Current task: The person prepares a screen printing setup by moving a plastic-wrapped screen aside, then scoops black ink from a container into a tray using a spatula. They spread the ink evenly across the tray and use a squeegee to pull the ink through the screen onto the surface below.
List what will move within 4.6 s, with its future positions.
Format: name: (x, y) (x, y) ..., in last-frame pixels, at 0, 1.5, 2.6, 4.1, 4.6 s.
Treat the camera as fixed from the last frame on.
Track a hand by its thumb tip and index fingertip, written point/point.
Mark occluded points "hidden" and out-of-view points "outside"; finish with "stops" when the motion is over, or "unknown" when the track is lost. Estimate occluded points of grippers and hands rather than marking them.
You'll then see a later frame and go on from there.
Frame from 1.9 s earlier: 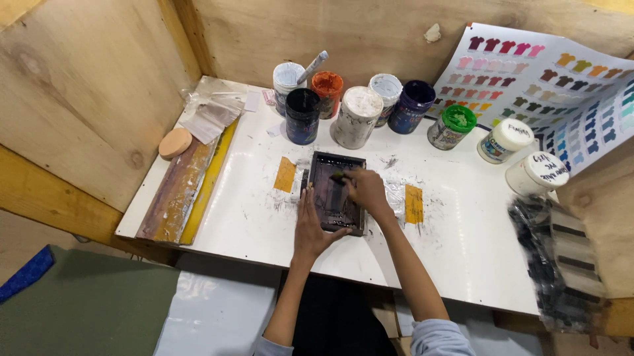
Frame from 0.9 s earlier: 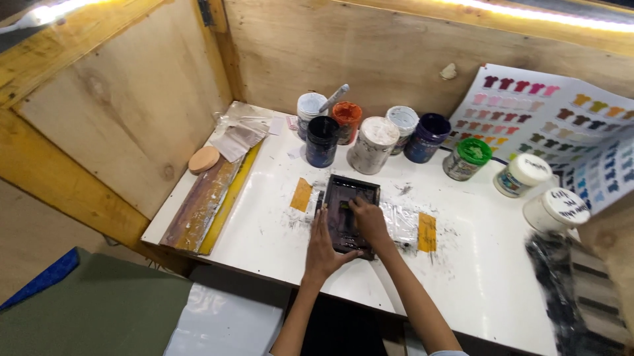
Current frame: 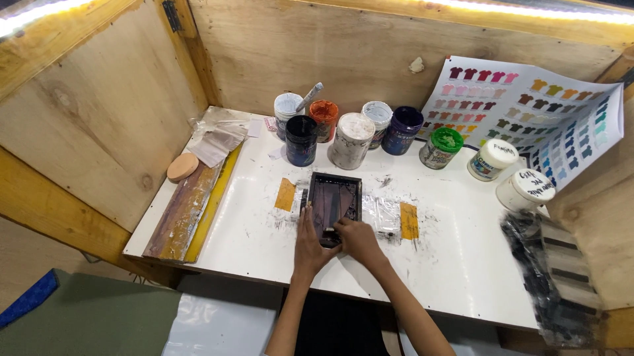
small yellow-green squeegee: (331, 231) (331, 216) (337, 186) (338, 182) (341, 182)
left hand: (344, 246)/(312, 209) (346, 246)/(311, 207) (349, 247)/(311, 205) (293, 219)/(282, 201) (297, 226)/(292, 203)
right hand: (341, 235)/(333, 229) (343, 222)/(334, 215) (342, 188)/(340, 185) (345, 183)/(342, 177) (353, 188)/(359, 173)

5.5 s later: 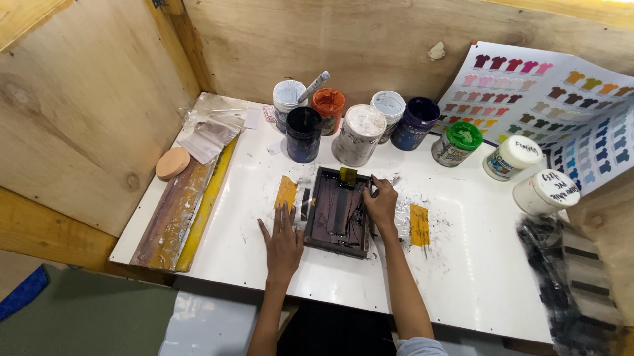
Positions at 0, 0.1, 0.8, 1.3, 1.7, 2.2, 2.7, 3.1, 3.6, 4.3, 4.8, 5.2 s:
small dark screen printing frame: (339, 212) (340, 212) (406, 216) (387, 218) (375, 219) (372, 217) stops
small yellow-green squeegee: (348, 175) (350, 175) (413, 179) (393, 181) (377, 182) (374, 181) (374, 181) (374, 181) (376, 180) (375, 186) (375, 185) (371, 196)
left hand: (297, 228)/(290, 204) (297, 228)/(290, 203) (297, 229)/(287, 205) (296, 229)/(286, 204) (297, 229)/(286, 203) (296, 229)/(287, 205) (297, 228)/(284, 204) (308, 232)/(293, 207) (381, 256)/(352, 221) stops
right hand: (367, 189)/(372, 176) (367, 189)/(373, 177) (430, 196)/(440, 187) (411, 194)/(417, 183) (399, 194)/(402, 183) (394, 192)/(398, 180) (392, 191)/(398, 180) (392, 191)/(404, 178) (378, 184)/(379, 166) (381, 187)/(381, 178) (378, 186)/(381, 179) (381, 198)/(375, 194)

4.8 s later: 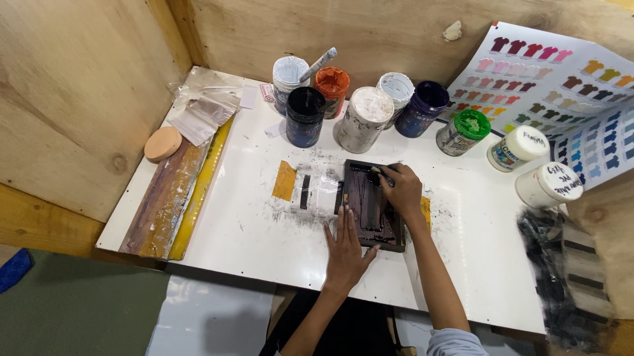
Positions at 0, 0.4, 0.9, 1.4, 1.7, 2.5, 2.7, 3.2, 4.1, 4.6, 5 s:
small yellow-green squeegee: (376, 173) (372, 184) (369, 209) (374, 222) (375, 177) (365, 202) (363, 217) (371, 203) (363, 208) (366, 222) (380, 185)
left hand: (381, 245)/(350, 211) (380, 244)/(352, 211) (380, 244)/(353, 211) (378, 245)/(352, 212) (380, 244)/(352, 211) (379, 244)/(352, 211) (374, 247)/(351, 211) (379, 245)/(350, 211) (379, 245)/(352, 211) (376, 247)/(350, 211) (297, 210)/(286, 185)
right hand: (380, 174)/(383, 167) (382, 187)/(376, 182) (382, 214)/(373, 209) (383, 223)/(375, 220) (382, 181)/(381, 175) (379, 208)/(369, 202) (377, 224)/(367, 218) (381, 208)/(374, 203) (379, 216)/(367, 208) (377, 227)/(369, 220) (384, 192)/(388, 178)

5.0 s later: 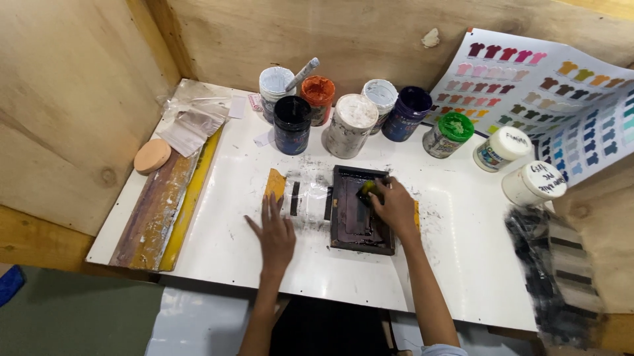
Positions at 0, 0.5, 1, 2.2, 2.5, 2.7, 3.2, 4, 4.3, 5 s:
small dark screen printing frame: (362, 210) (361, 209) (366, 206) (380, 207) stops
small yellow-green squeegee: (368, 189) (368, 191) (371, 189) (385, 189) (386, 189) (383, 190) (384, 192) (382, 193) (380, 198) (387, 179)
left hand: (286, 216)/(274, 193) (288, 216)/(282, 193) (285, 216)/(276, 195) (277, 219)/(271, 195) (325, 233)/(314, 207) (365, 244)/(345, 214) (368, 246)/(353, 215) stops
right hand: (371, 195)/(375, 181) (385, 195)/(390, 176) (389, 193)/(392, 173) (401, 191)/(401, 175) (403, 191)/(402, 177) (399, 194)/(397, 179) (384, 200)/(398, 189) (381, 205)/(395, 186) (382, 208)/(392, 191) (392, 181)/(393, 174)

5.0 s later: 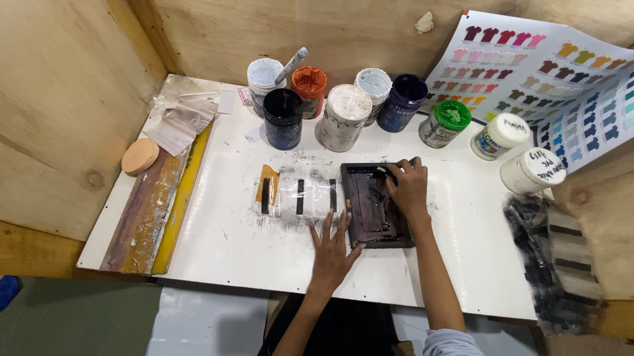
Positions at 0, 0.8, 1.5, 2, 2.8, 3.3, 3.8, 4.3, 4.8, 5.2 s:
small yellow-green squeegee: (383, 173) (376, 199) (377, 185) (368, 178) (377, 231) (367, 176) (372, 221) (380, 184) (372, 192) (376, 232)
right hand: (389, 175)/(389, 168) (386, 203)/(380, 198) (387, 188)/(385, 183) (378, 179)/(373, 176) (393, 232)/(382, 229) (374, 175)/(371, 171) (392, 222)/(379, 218) (389, 186)/(384, 182) (386, 196)/(377, 190) (394, 235)/(382, 231)

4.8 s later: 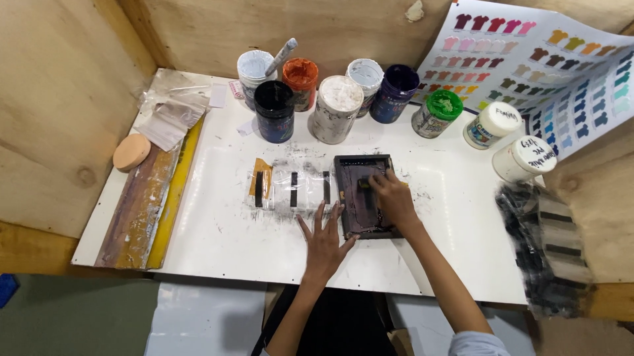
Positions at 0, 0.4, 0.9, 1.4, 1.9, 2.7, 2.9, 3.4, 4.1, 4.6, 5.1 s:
small dark screen printing frame: (368, 196) (368, 198) (369, 197) (368, 197) (369, 198) (368, 197) (369, 197) (369, 196) (369, 197) (385, 193) (426, 200)
small yellow-green squeegee: (366, 184) (370, 223) (363, 166) (369, 203) (377, 195) (370, 210) (372, 225) (370, 164) (370, 161) (386, 158) (438, 158)
left hand: (359, 235)/(337, 203) (360, 236)/(338, 204) (359, 235)/(337, 203) (360, 235)/(337, 203) (359, 236)/(338, 203) (359, 234)/(338, 203) (360, 236)/(338, 203) (358, 236)/(340, 205) (260, 224)/(246, 195) (258, 225)/(236, 197) (273, 224)/(262, 202)
right hand: (379, 188)/(371, 182) (387, 226)/(376, 222) (371, 166)/(367, 161) (386, 207)/(376, 202) (387, 198)/(380, 193) (388, 212)/(377, 208) (393, 229)/(379, 223) (377, 163)/(375, 161) (390, 184)/(395, 159) (406, 180)/(416, 156) (459, 190)/(474, 165)

